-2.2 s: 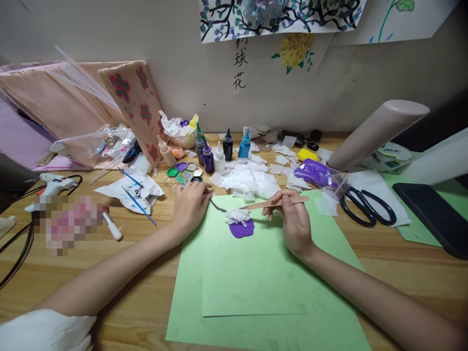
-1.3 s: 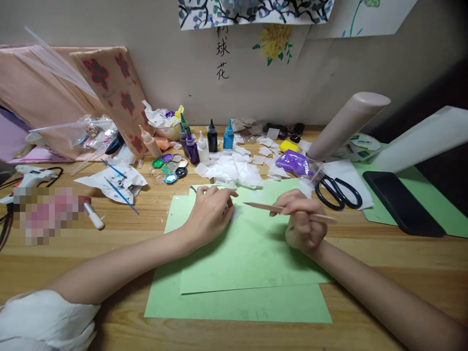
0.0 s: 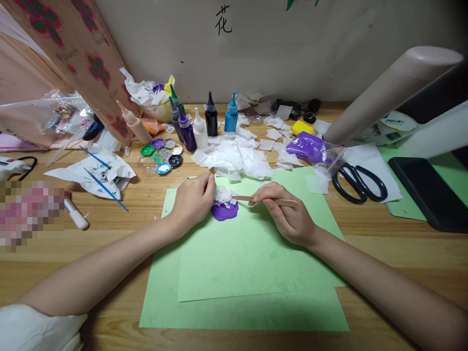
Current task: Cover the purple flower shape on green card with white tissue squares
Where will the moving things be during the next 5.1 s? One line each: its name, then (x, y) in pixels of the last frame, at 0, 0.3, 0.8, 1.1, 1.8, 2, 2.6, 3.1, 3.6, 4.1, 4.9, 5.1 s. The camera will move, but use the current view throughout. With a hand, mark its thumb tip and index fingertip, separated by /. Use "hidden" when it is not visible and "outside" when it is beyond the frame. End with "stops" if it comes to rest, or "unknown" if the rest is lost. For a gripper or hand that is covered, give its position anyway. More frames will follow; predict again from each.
wooden sculpting tool: (265, 200) (275, 198) (271, 197) (268, 197) (284, 195) (286, 195) (301, 186) (283, 202) (271, 197) (267, 197) (280, 191) (283, 188)
white tissue square: hidden hidden hidden hidden hidden hidden (244, 161) (243, 197) (234, 200) hidden hidden hidden
left hand: (212, 177)/(207, 194) (213, 177)/(208, 194) (213, 177)/(209, 194) (214, 178)/(208, 195) (222, 178)/(226, 167) (223, 178)/(229, 158) (231, 175)/(241, 173) (242, 199)/(240, 209) (229, 181)/(230, 198) (212, 166)/(203, 190) (208, 164)/(208, 177) (210, 166)/(207, 163)
right hand: (267, 202)/(254, 205) (279, 196)/(265, 204) (275, 194)/(262, 201) (270, 195)/(257, 200) (291, 191)/(276, 199) (294, 191)/(277, 198) (309, 184)/(290, 187) (288, 201)/(275, 207) (276, 195)/(264, 203) (267, 197)/(254, 206) (286, 190)/(269, 194) (293, 186)/(275, 188)

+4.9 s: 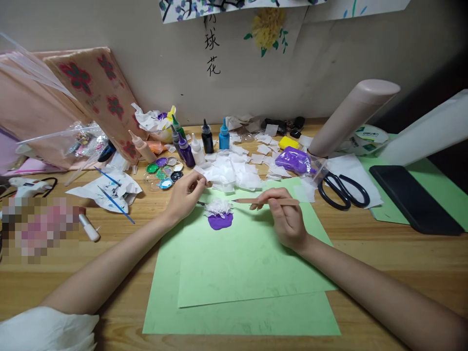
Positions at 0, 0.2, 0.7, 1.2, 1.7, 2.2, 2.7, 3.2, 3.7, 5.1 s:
wooden sculpting tool: (265, 201) (268, 198) (267, 199) (269, 199) (268, 199) (270, 200) (270, 200) (270, 200) (269, 199) (271, 222)
white tissue square: hidden hidden hidden hidden hidden hidden hidden (210, 174) (203, 173) (230, 219)
left hand: (205, 179)/(205, 190) (207, 181)/(204, 178) (203, 176)/(202, 181) (206, 177)/(203, 178) (204, 177)/(202, 182) (207, 180)/(203, 178) (204, 176)/(203, 181) (202, 176)/(201, 171) (198, 175)/(196, 171) (224, 212)/(222, 217)
right hand: (270, 200)/(256, 204) (275, 196)/(261, 198) (274, 196)/(261, 200) (275, 196)/(262, 198) (275, 197)/(262, 199) (276, 198)/(264, 199) (276, 198)/(263, 200) (276, 199)/(263, 200) (276, 197)/(263, 199) (270, 219)/(259, 224)

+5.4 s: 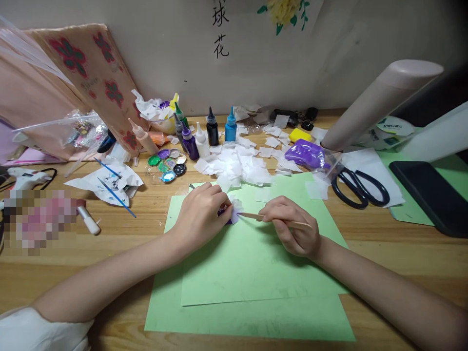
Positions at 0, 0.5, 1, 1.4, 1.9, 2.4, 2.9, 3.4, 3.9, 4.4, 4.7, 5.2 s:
wooden sculpting tool: (274, 219) (267, 216) (272, 216) (267, 215) (268, 198) (276, 217) (265, 207) (280, 202) (278, 202) (283, 202) (287, 204) (267, 225)
white tissue square: hidden hidden hidden hidden hidden hidden hidden hidden hidden (220, 175) (248, 230) (231, 209)
left hand: (229, 206)/(226, 211) (221, 183)/(218, 190) (233, 208)/(235, 206) (214, 178)/(219, 183) (211, 179)/(217, 185) (211, 180)/(218, 186) (211, 180)/(217, 185) (219, 183)/(214, 183) (221, 186)/(216, 183) (217, 178)/(212, 180) (240, 227)/(233, 226) (228, 209)/(224, 210)
right hand: (272, 220)/(262, 222) (265, 218)/(256, 219) (269, 216)/(261, 219) (265, 215)/(257, 216) (265, 197)/(256, 203) (276, 214)/(265, 218) (263, 206)/(253, 210) (284, 198)/(271, 205) (284, 198)/(271, 206) (289, 198)/(275, 204) (294, 201)/(280, 206) (268, 229)/(257, 231)

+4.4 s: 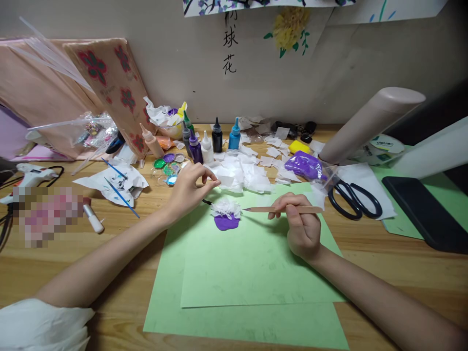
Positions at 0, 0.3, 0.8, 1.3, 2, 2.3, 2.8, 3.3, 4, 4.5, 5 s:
wooden sculpting tool: (283, 210) (287, 211) (268, 230) (266, 225) (274, 221) (280, 216) (280, 218) (272, 228) (261, 222) (274, 232) (260, 232)
white tissue square: (224, 180) (250, 234) (234, 213) (231, 213) hidden hidden hidden hidden hidden hidden hidden
white tissue square: hidden hidden hidden hidden hidden hidden hidden (222, 233) (228, 225) (228, 223) (229, 214)
left hand: (221, 184)/(216, 185) (243, 231)/(235, 230) (230, 214)/(226, 215) (224, 191)/(216, 198) (213, 181)/(212, 194) (221, 187)/(217, 190) (223, 183)/(219, 187) (214, 226)/(212, 226) (219, 219)/(217, 221) (219, 217)/(219, 219) (219, 213)/(218, 214)
right hand: (289, 206)/(275, 211) (293, 208)/(281, 213) (269, 234)/(258, 235) (263, 226)/(254, 228) (274, 221)/(263, 225) (284, 215)/(274, 219) (284, 216)/(271, 220) (274, 228)/(263, 231) (262, 226)/(253, 226) (276, 237)/(263, 237) (258, 236)/(247, 234)

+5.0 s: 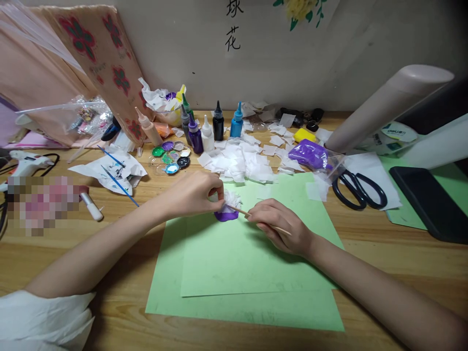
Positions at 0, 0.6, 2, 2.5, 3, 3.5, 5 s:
wooden sculpting tool: (262, 220) (258, 195) (251, 207) (271, 196) (274, 201) stops
left hand: (219, 202)/(218, 202) (219, 174)/(210, 188) (218, 174)/(212, 186) (217, 172)/(218, 174) (216, 170)/(222, 160) (210, 165)/(214, 159) (234, 197)/(229, 199)
right hand: (259, 224)/(248, 223) (256, 194)/(247, 202) (255, 207)/(244, 210) (274, 193)/(263, 199) (276, 196)/(267, 205) (275, 196)/(266, 205) (280, 199)/(267, 202)

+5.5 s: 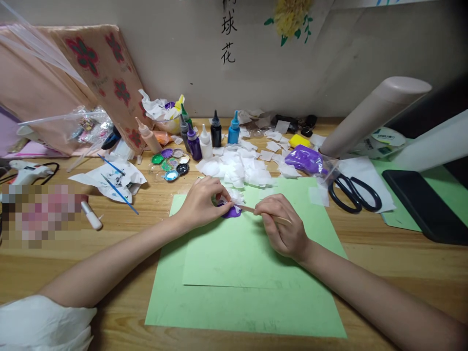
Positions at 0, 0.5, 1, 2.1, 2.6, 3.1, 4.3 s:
wooden sculpting tool: (263, 213) (272, 208) (275, 210) (248, 214) (249, 210) (262, 225) (248, 218)
left hand: (233, 202)/(228, 203) (215, 178)/(216, 189) (230, 187)/(240, 172) (196, 202)/(210, 215) (200, 201)/(214, 213) (209, 206)/(217, 206) (213, 213)/(223, 204)
right hand: (263, 215)/(252, 216) (272, 206)/(260, 211) (276, 209)/(263, 213) (248, 219)/(238, 215) (250, 216)/(240, 212) (261, 227)/(249, 224) (248, 221)/(237, 221)

